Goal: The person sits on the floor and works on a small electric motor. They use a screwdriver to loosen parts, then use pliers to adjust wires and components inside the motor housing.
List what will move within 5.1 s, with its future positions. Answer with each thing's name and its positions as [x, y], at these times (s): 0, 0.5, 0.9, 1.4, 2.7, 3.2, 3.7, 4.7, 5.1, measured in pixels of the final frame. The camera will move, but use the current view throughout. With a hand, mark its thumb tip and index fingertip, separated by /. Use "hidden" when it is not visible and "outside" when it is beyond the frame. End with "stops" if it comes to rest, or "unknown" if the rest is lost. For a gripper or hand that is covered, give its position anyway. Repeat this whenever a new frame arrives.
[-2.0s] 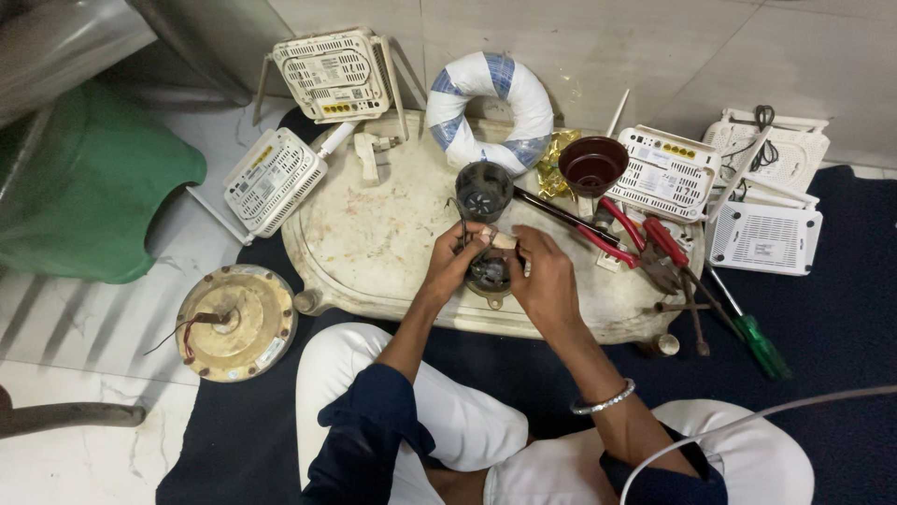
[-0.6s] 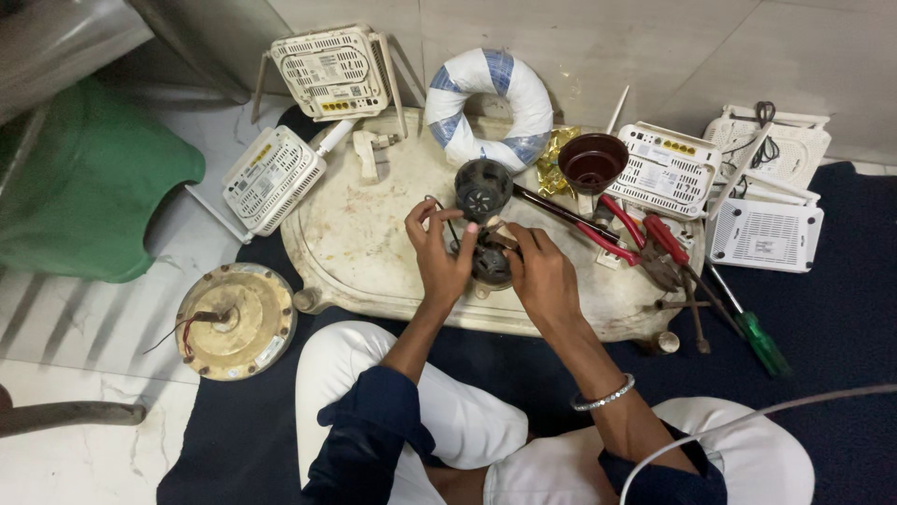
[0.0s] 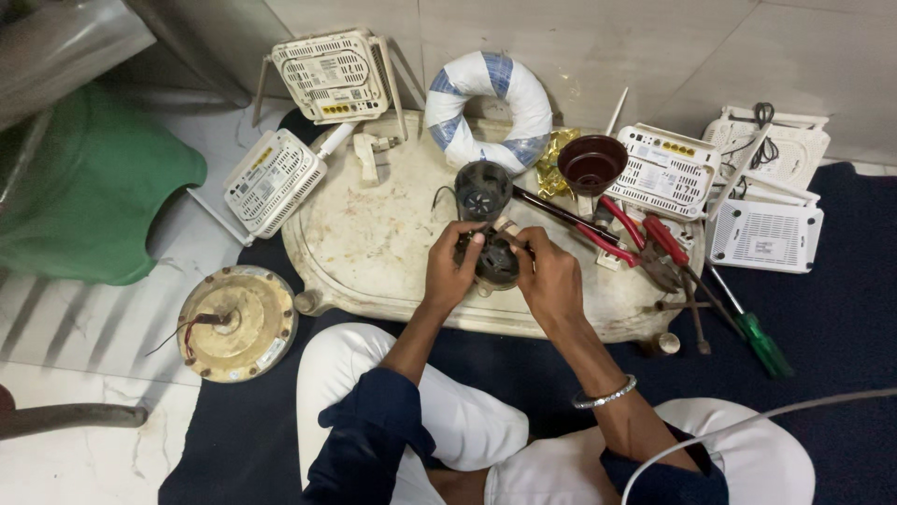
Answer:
left hand: [482, 235]/[482, 225] [468, 228]/[478, 227] [460, 221]/[467, 224] [470, 222]/[465, 215] [463, 223]/[465, 207] [460, 225]/[458, 217] [463, 224]/[462, 225] [461, 218]/[459, 219] [452, 213]/[461, 205]

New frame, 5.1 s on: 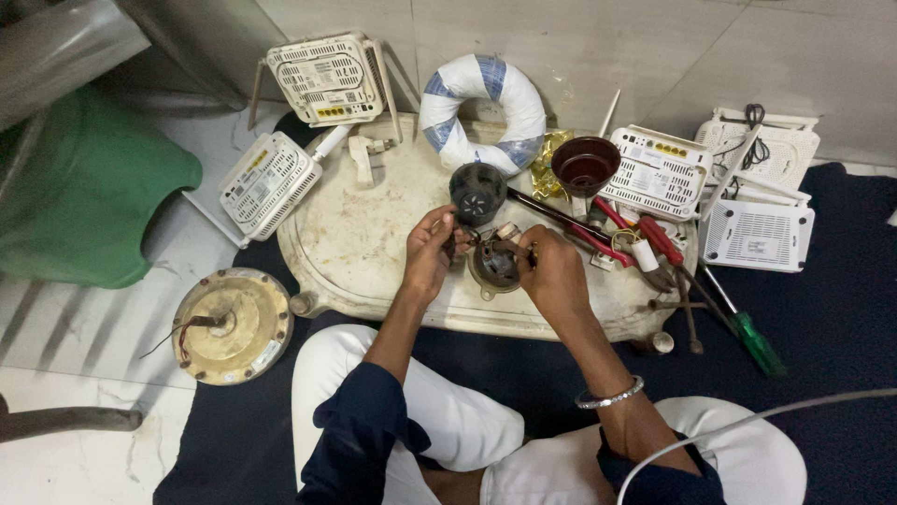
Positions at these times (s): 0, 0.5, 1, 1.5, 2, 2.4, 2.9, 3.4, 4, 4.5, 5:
left hand: [448, 216]/[457, 208] [459, 224]/[465, 219] [469, 237]/[477, 224] [471, 224]/[475, 223] [470, 227]/[471, 221] [467, 227]/[466, 221] [469, 223]/[469, 218] [469, 224]/[469, 218] [474, 228]/[468, 212] [483, 254]/[478, 235] [480, 245]/[491, 227]
right hand: [521, 257]/[527, 245] [521, 259]/[525, 245] [519, 256]/[527, 241] [517, 257]/[526, 242] [518, 260]/[525, 243] [520, 258]/[526, 243] [518, 257]/[526, 243] [513, 258]/[524, 243] [486, 259]/[524, 252] [497, 253]/[532, 243] [496, 253]/[530, 243]

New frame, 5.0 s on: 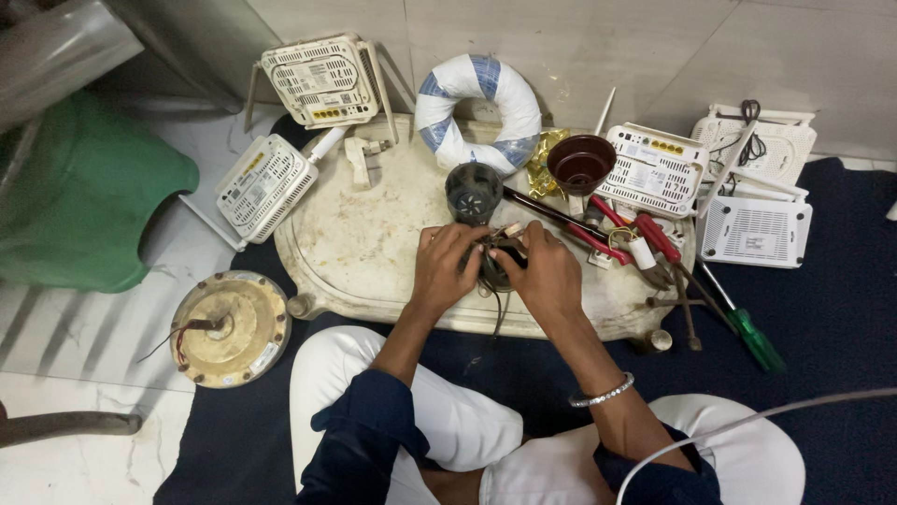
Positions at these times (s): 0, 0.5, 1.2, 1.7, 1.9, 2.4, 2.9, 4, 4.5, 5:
left hand: [477, 246]/[488, 229] [476, 241]/[479, 220] [480, 244]/[481, 224] [488, 246]/[482, 221] [487, 248]/[483, 221] stops
right hand: [494, 254]/[527, 245] [492, 255]/[523, 242] [490, 259]/[525, 246] [493, 250]/[529, 236] [496, 249]/[529, 230] [508, 259]/[489, 242] [505, 249]/[501, 239] [518, 240]/[511, 232] [498, 259]/[483, 242] [513, 246]/[507, 237]

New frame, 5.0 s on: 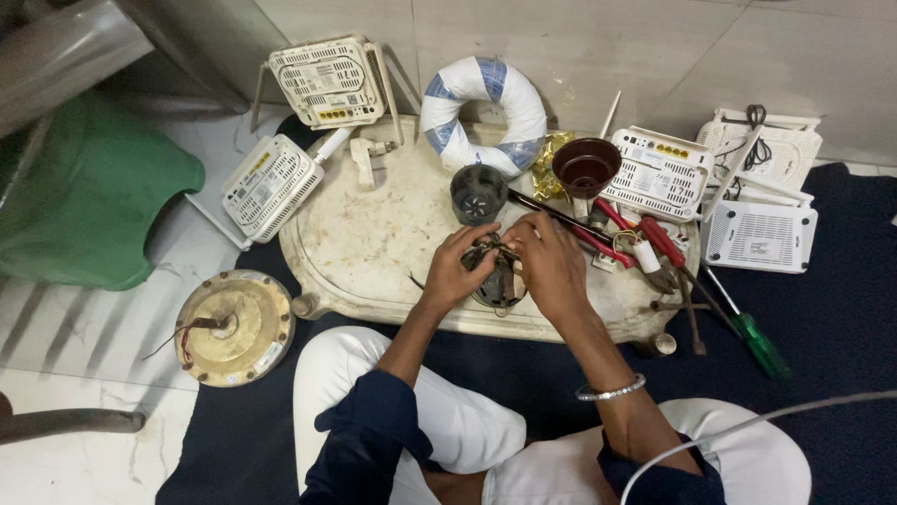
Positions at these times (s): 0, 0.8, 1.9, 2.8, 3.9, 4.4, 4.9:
left hand: [495, 255]/[499, 225] [493, 256]/[498, 226] [483, 248]/[485, 220] [489, 251]/[490, 225] [489, 254]/[490, 229] [484, 248]/[487, 222] [485, 247]/[473, 207]
right hand: [517, 248]/[510, 238] [516, 251]/[511, 239] [515, 235]/[516, 224] [507, 243]/[506, 226] [508, 260]/[490, 234] [539, 218]/[537, 210] [550, 213]/[553, 204]

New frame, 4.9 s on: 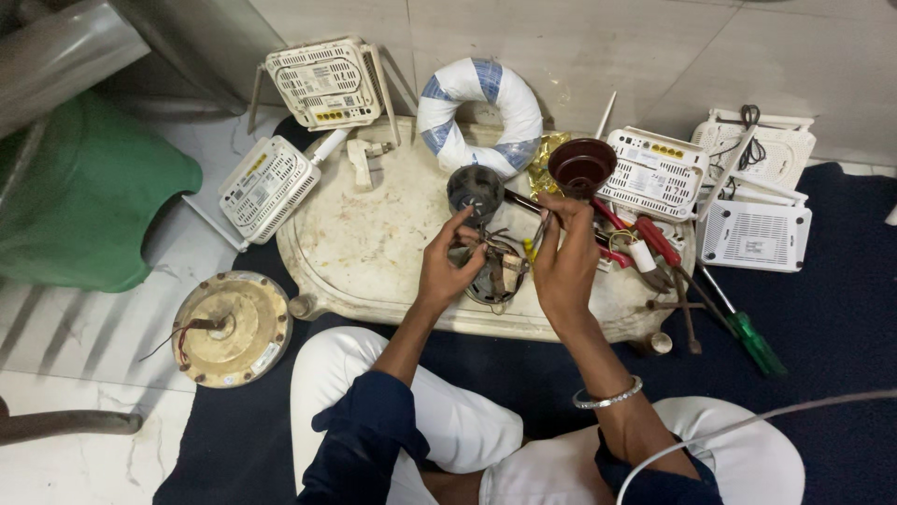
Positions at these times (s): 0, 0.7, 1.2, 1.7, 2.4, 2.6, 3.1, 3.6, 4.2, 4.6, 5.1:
left hand: [484, 248]/[473, 208] [480, 246]/[475, 214] [502, 261]/[494, 251] [495, 251]/[482, 248] [507, 272]/[487, 238] [505, 270]/[487, 233] [503, 266]/[488, 235] [498, 259]/[482, 253] [489, 248]/[482, 235] [502, 258]/[497, 230] [506, 258]/[500, 231]
right hand: [548, 214]/[551, 205] [501, 246]/[543, 208] [493, 295]/[511, 250] [488, 290]/[521, 243] [490, 301]/[517, 248] [499, 282]/[514, 247] [504, 258]/[514, 255] [516, 255]/[521, 248] [518, 238]/[519, 233] [517, 241]/[513, 232] [516, 251]/[517, 228]

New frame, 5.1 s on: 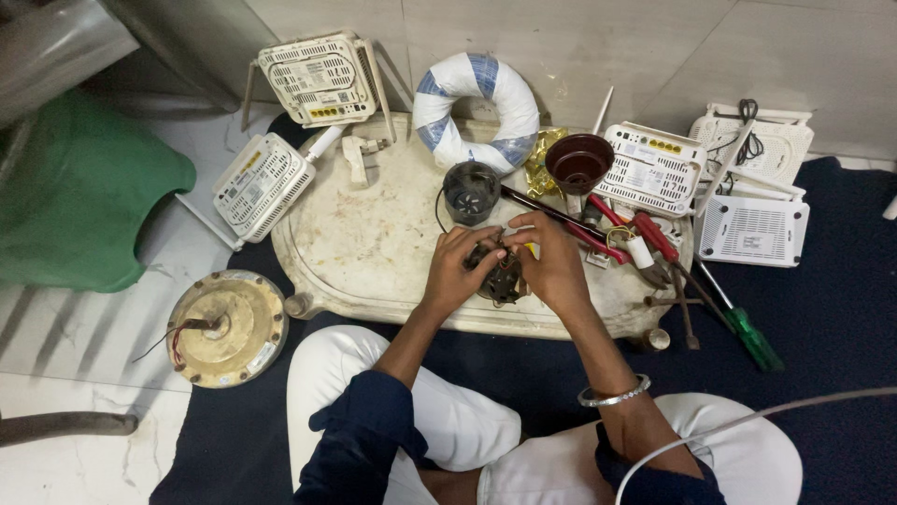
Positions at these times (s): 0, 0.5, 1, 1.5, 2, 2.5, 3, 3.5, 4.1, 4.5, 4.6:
left hand: [504, 255]/[497, 228] [497, 252]/[490, 245] [489, 251]/[492, 232] [490, 249]/[490, 242] [489, 248]/[489, 242] [492, 249]/[491, 243] [495, 254]/[493, 245] [499, 252]/[492, 242] [492, 251]/[488, 242] stops
right hand: [514, 248]/[515, 224] [513, 257]/[512, 222] [509, 252]/[513, 225] [501, 251]/[511, 223] [505, 246]/[510, 213] [508, 247]/[513, 215] [505, 250]/[510, 219] [513, 257]/[505, 214] [494, 298]/[532, 250] [510, 293]/[542, 260] [512, 290]/[542, 257]

